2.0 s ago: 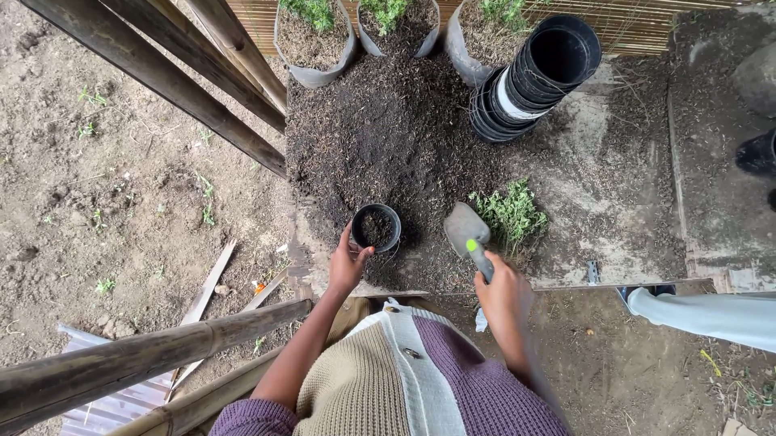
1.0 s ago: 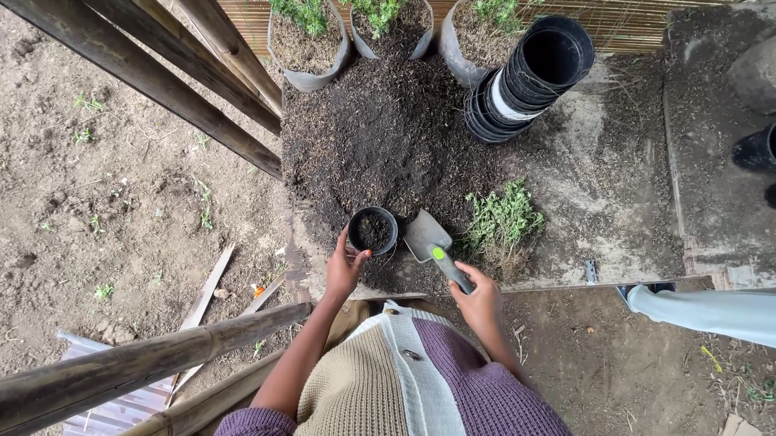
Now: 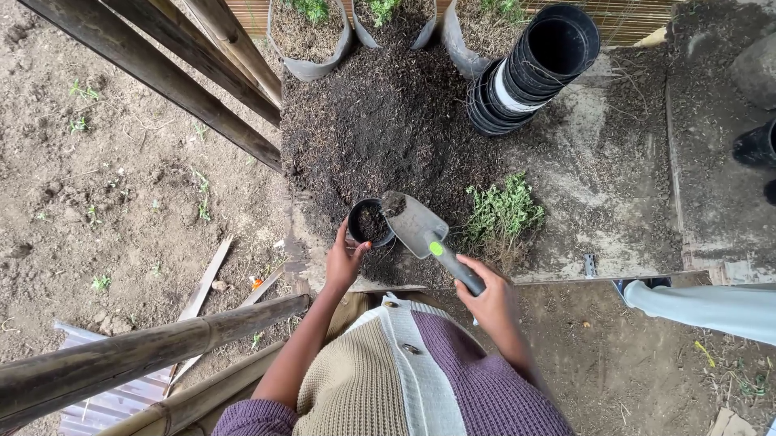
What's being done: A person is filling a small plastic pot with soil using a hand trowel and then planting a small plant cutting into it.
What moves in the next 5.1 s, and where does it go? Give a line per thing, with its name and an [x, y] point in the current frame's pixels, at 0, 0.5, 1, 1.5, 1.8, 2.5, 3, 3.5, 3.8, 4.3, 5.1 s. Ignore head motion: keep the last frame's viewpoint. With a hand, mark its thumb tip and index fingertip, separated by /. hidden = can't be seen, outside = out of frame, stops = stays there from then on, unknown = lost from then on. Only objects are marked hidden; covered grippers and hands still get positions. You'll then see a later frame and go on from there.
grey hand trowel with green spot: [432, 243] [452, 240] [438, 248] [436, 243] [440, 244] [450, 271] [432, 253] [444, 245] [429, 247] [464, 257] [441, 242]
right hand: [456, 286]/[456, 263] [475, 282]/[477, 259] [452, 283]/[454, 264] [451, 280]/[454, 260] [457, 285]/[461, 262] [466, 309]/[470, 285] [447, 289]/[451, 269] [463, 290]/[467, 265] [461, 288]/[456, 265] [477, 295]/[486, 273] [460, 286]/[463, 263]

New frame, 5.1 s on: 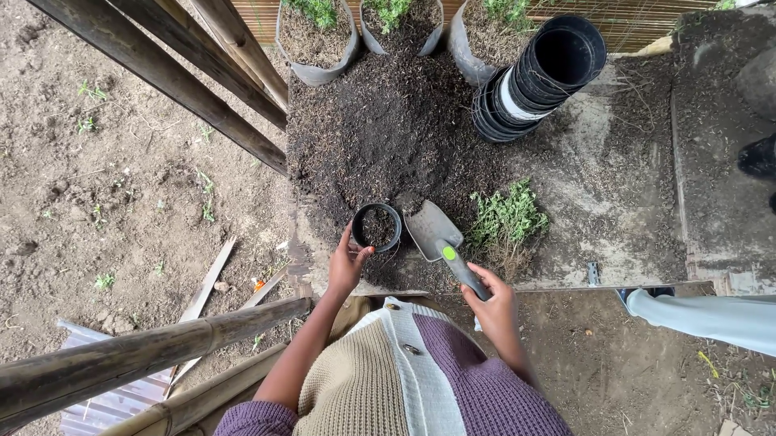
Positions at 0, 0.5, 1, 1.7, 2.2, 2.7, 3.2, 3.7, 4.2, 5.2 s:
grey hand trowel with green spot: [445, 248] [431, 251] [442, 261] [438, 243] [441, 236] [435, 247] [403, 240] [455, 223] [452, 228] [485, 243]
right hand: [464, 292]/[467, 270] [463, 291]/[455, 268] [461, 296]/[463, 278] [455, 281]/[456, 260] [457, 276]/[460, 253] [471, 284]/[462, 264] [446, 266]/[426, 259] [486, 264]/[478, 240] [475, 267]/[474, 243] [498, 283]/[504, 262]

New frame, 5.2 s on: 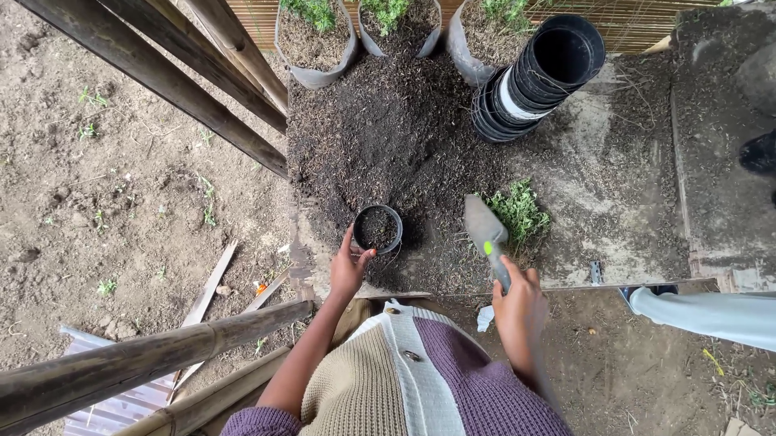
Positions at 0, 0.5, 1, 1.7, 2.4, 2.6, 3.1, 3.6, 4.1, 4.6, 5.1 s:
grey hand trowel with green spot: [487, 243] [480, 258] [452, 250] [448, 247] [430, 255] [436, 251] [452, 270] [443, 254] [447, 252] [433, 253] [467, 265]
right hand: [500, 284]/[506, 262] [497, 293]/[501, 272] [470, 290]/[474, 270] [466, 286]/[471, 264] [461, 294]/[455, 272] [470, 292]/[459, 269] [468, 309]/[471, 289] [458, 292]/[460, 272] [466, 293]/[468, 270] [468, 292]/[459, 272] [480, 308]/[489, 284]

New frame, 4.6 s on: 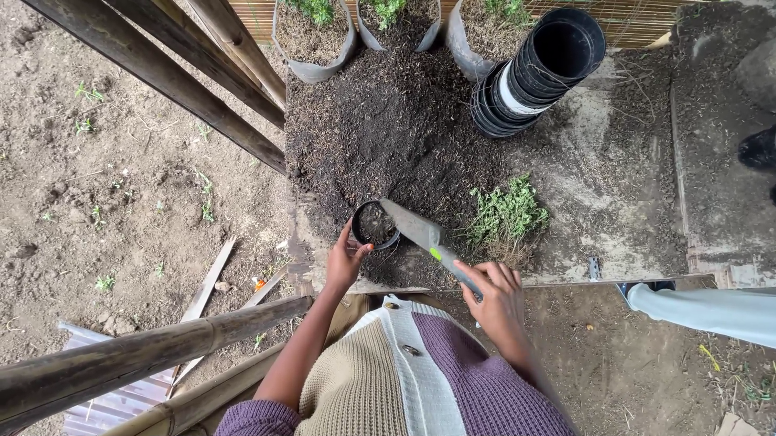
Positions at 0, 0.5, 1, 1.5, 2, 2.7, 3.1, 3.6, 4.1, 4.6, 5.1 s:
grey hand trowel with green spot: [432, 248] [466, 260] [446, 243] [446, 243] [430, 246] [450, 237] [458, 263] [442, 241] [451, 244] [428, 252] [443, 292]
right hand: [467, 287]/[457, 267] [479, 302]/[488, 279] [461, 285]/[465, 263] [463, 284]/[467, 261] [465, 282]/[454, 262] [483, 275]/[476, 254] [476, 298]/[477, 281] [458, 279]/[461, 259] [470, 288]/[472, 264] [464, 290]/[453, 270] [473, 322]/[469, 301]

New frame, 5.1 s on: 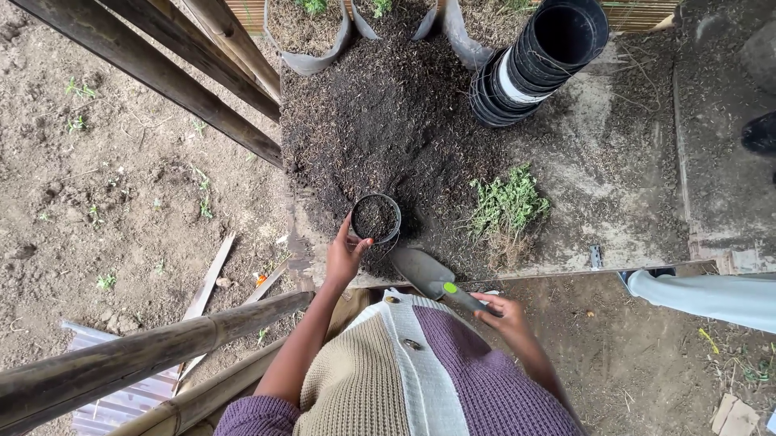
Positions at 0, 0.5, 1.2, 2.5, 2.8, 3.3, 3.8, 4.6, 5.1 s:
grey hand trowel with green spot: [445, 285] [449, 239] [447, 239] [463, 245] [457, 248] [446, 238] [433, 242] [459, 234] [460, 233]
right hand: [475, 315]/[471, 294] [471, 271]/[474, 253] [464, 276]/[466, 257] [485, 288]/[486, 265] [473, 287]/[477, 267] [465, 278]/[467, 257] [469, 277]/[459, 259] [487, 277]/[484, 254] [474, 275]/[478, 253]

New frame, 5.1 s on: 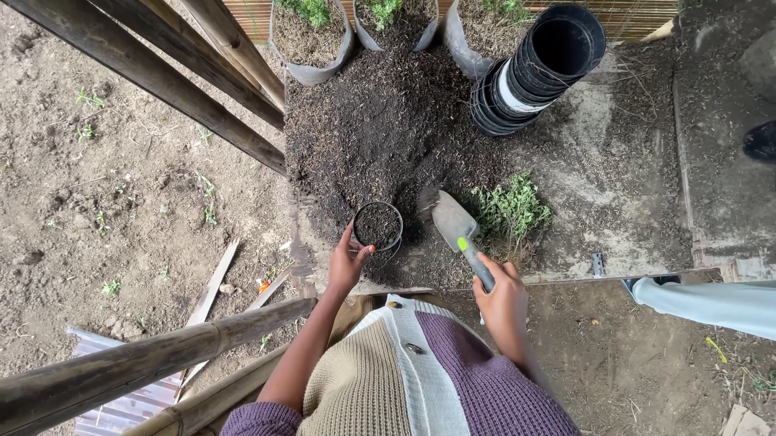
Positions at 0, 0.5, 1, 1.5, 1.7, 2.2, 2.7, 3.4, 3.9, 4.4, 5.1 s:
grey hand trowel with green spot: [461, 240] [510, 183] [472, 208] [454, 266] [446, 251] [460, 249] [437, 249] [441, 258] [463, 250] [455, 247] [452, 252]
right hand: [475, 282]/[479, 259] [516, 219]/[522, 197] [492, 252]/[494, 226] [478, 301]/[482, 282] [466, 288]/[471, 270] [483, 291]/[488, 269] [471, 286]/[464, 266] [462, 294]/[465, 276] [486, 293]/[490, 270] [486, 288]/[483, 266] [472, 292]/[476, 271]

